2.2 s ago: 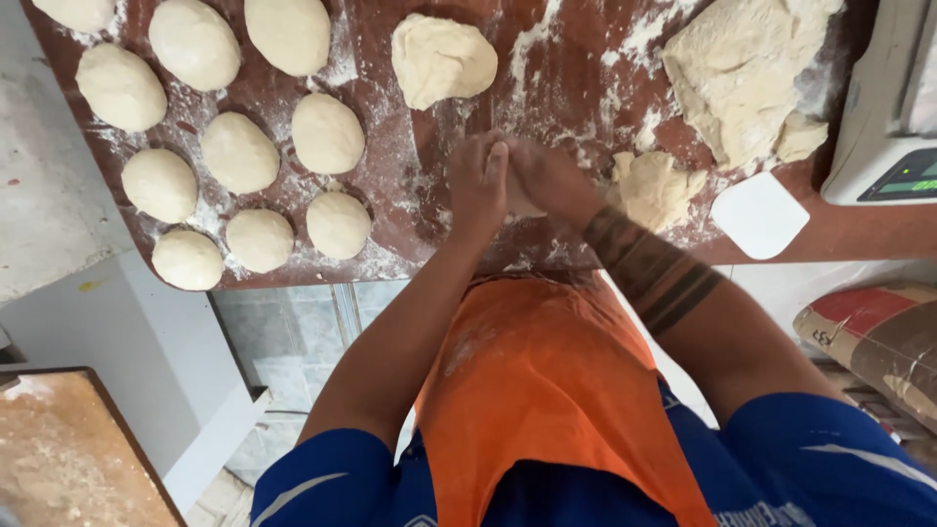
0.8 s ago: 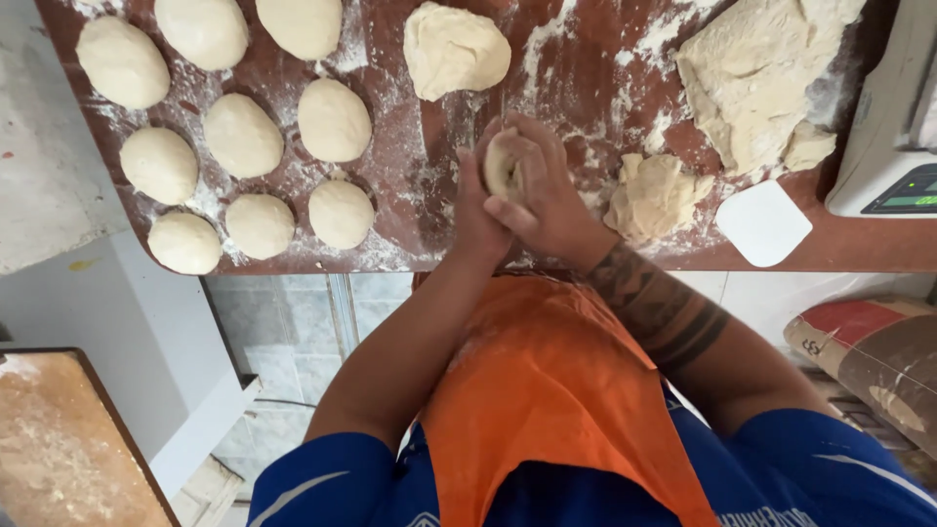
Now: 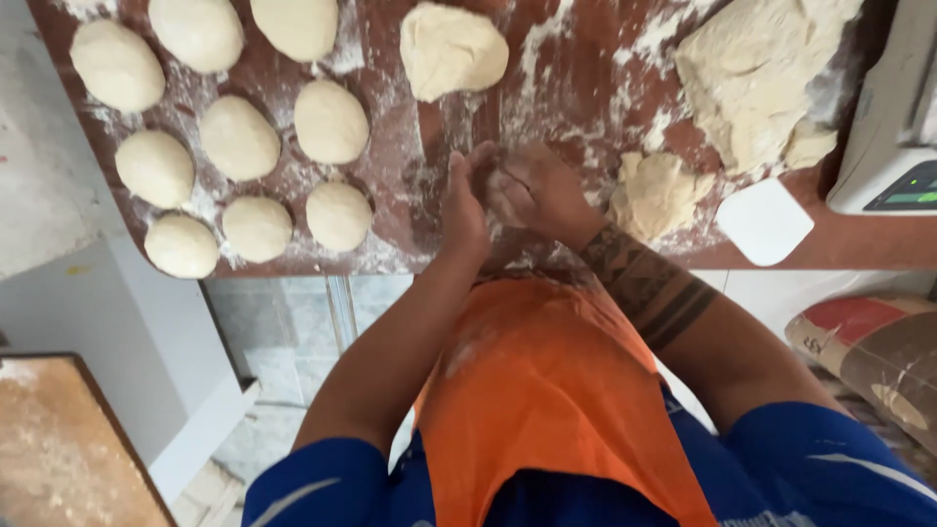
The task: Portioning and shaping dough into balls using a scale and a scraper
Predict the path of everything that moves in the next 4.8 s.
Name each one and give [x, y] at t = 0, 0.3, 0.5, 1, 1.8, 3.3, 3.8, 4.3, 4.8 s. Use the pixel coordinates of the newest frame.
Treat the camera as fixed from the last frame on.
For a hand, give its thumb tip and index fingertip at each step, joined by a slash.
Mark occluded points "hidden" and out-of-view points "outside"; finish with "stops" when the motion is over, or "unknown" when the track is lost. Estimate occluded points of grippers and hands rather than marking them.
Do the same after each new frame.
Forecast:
round dough ball: [511, 190] [508, 186] [487, 198] [481, 190] [496, 208] [482, 141] outside hidden hidden
lumpy dough portion: [451, 50] [451, 50] [451, 50] [451, 50] [451, 50] [451, 50] [451, 50] [453, 97] [524, 90]
left hand: [458, 151]/[489, 136] [447, 167]/[479, 140] [444, 171]/[470, 153] [447, 175]/[475, 150] [440, 182]/[464, 166] [440, 150]/[430, 132] [377, 200]/[383, 193] [396, 174]/[403, 168] [414, 220]/[417, 212]
right hand: [497, 178]/[510, 171] [497, 164]/[518, 167] [490, 197]/[485, 173] [481, 203]/[489, 175] [479, 173]/[501, 192] [472, 136]/[480, 94] outside [476, 128]/[460, 101] [511, 124]/[512, 94]

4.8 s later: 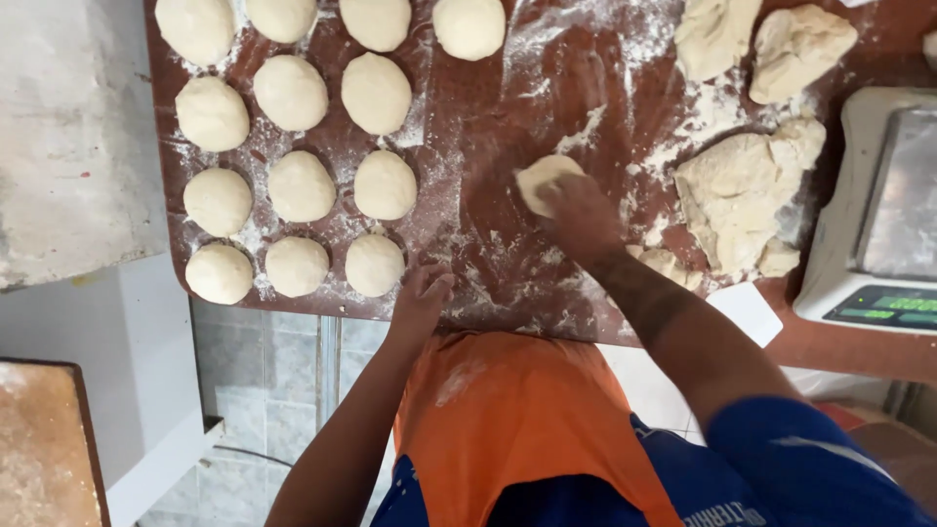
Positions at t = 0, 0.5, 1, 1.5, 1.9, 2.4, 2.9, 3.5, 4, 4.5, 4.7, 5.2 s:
lumpy dough portion: [550, 184] [493, 219] [529, 248] [552, 192] [516, 231] [519, 244] [505, 231] [484, 233] [470, 220] [510, 213] [491, 187] [543, 183]
left hand: [450, 279]/[451, 272] [465, 211]/[462, 212] [534, 222]/[506, 210] [500, 197]/[483, 183] [489, 196]/[480, 199] [487, 223]/[479, 214] [471, 222]/[485, 234] [449, 206]/[473, 215] [433, 201]/[437, 207] [474, 179]/[474, 174] [452, 169]/[480, 175] [496, 170]/[490, 165]
right hand: [536, 209]/[540, 186] [557, 198]/[542, 185] [583, 196]/[542, 200] [536, 220]/[555, 187] [562, 190]/[548, 208] [509, 244]/[518, 242] [488, 232]/[502, 211] [501, 202]/[485, 189] [485, 185]/[494, 162] [493, 176]/[504, 199] [509, 165]/[511, 141] [517, 167]/[525, 179]

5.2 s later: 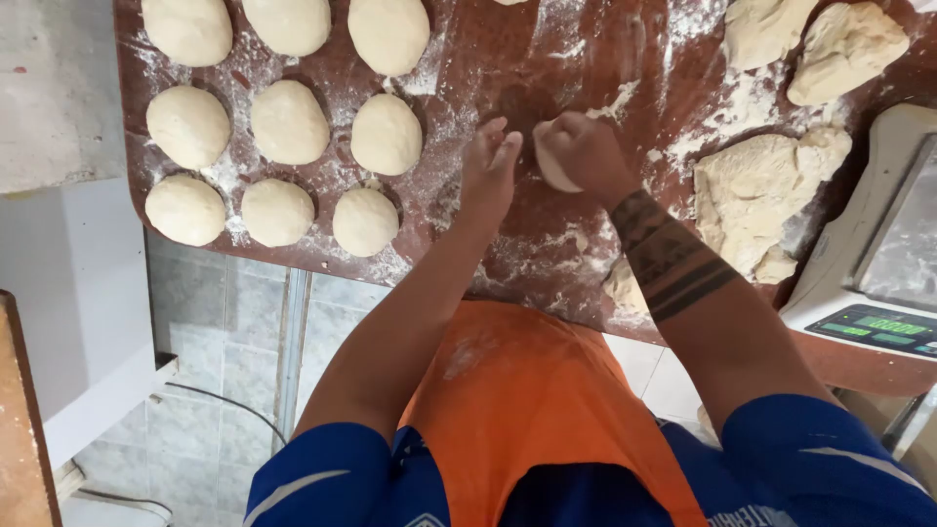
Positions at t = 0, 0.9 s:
lumpy dough portion: [561, 155] [560, 247]
left hand: [517, 135]/[508, 127] [524, 212]/[525, 206]
right hand: [537, 134]/[542, 148] [551, 236]/[556, 251]

